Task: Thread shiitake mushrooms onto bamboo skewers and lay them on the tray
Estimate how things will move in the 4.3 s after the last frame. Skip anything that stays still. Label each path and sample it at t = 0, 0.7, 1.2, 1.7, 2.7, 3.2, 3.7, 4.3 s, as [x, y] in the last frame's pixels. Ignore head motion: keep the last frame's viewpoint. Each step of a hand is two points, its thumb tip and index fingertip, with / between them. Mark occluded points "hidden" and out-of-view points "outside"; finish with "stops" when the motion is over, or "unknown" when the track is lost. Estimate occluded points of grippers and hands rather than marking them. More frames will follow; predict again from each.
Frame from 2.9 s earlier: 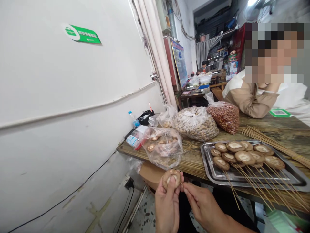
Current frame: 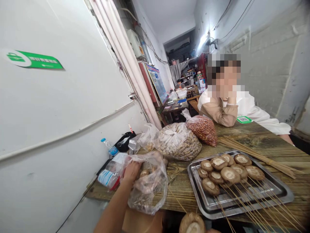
small shiitake mushroom: hidden [138, 165] [136, 231] [139, 228] [142, 226] outside outside [160, 231]

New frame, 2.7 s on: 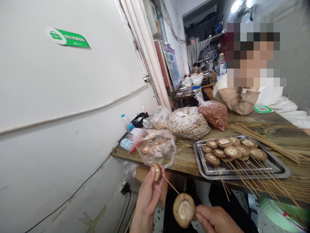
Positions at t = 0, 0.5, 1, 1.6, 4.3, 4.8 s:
large shiitake mushroom: hidden hidden hidden [182, 189] hidden [206, 152]
small shiitake mushroom: [156, 172] [158, 175] [162, 178] [170, 172] hidden [202, 137]
bamboo skewer: hidden hidden hidden [177, 181] hidden [213, 164]
left hand: [155, 170]/[157, 165] [158, 171]/[161, 169] [162, 173]/[165, 171] [163, 175]/[169, 167] unknown

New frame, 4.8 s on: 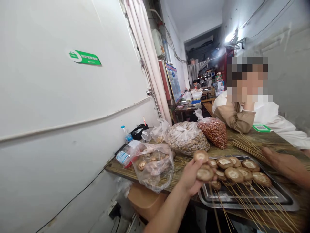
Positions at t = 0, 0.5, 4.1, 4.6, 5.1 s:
large shiitake mushroom: [205, 173] [246, 150] [118, 198] stops
small shiitake mushroom: [201, 157] [243, 139] [109, 189] [113, 187] [106, 190]
bamboo skewer: [213, 189] [253, 172] [144, 211] [146, 212] [146, 209]
left hand: [205, 160]/[206, 159] [248, 141]/[250, 141] [101, 193]/[114, 184] [105, 192]/[117, 181] [102, 194]/[114, 184]

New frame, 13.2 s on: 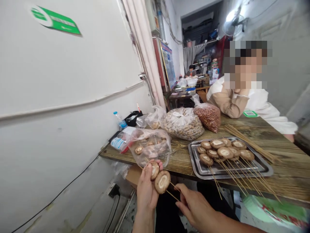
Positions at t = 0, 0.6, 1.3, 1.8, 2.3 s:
large shiitake mushroom: [162, 182] [208, 161] [203, 153] stops
small shiitake mushroom: [153, 170] [176, 158] [198, 147] stops
bamboo skewer: [173, 186] [197, 175] [221, 165] stops
bamboo skewer: [172, 195] [193, 184] [214, 173] stops
left hand: [153, 164]/[155, 161] [187, 174]/[187, 169] [208, 173]/[205, 158] unknown
right hand: [179, 206]/[174, 194] [215, 169]/[212, 158] [248, 150]/[252, 151] unknown

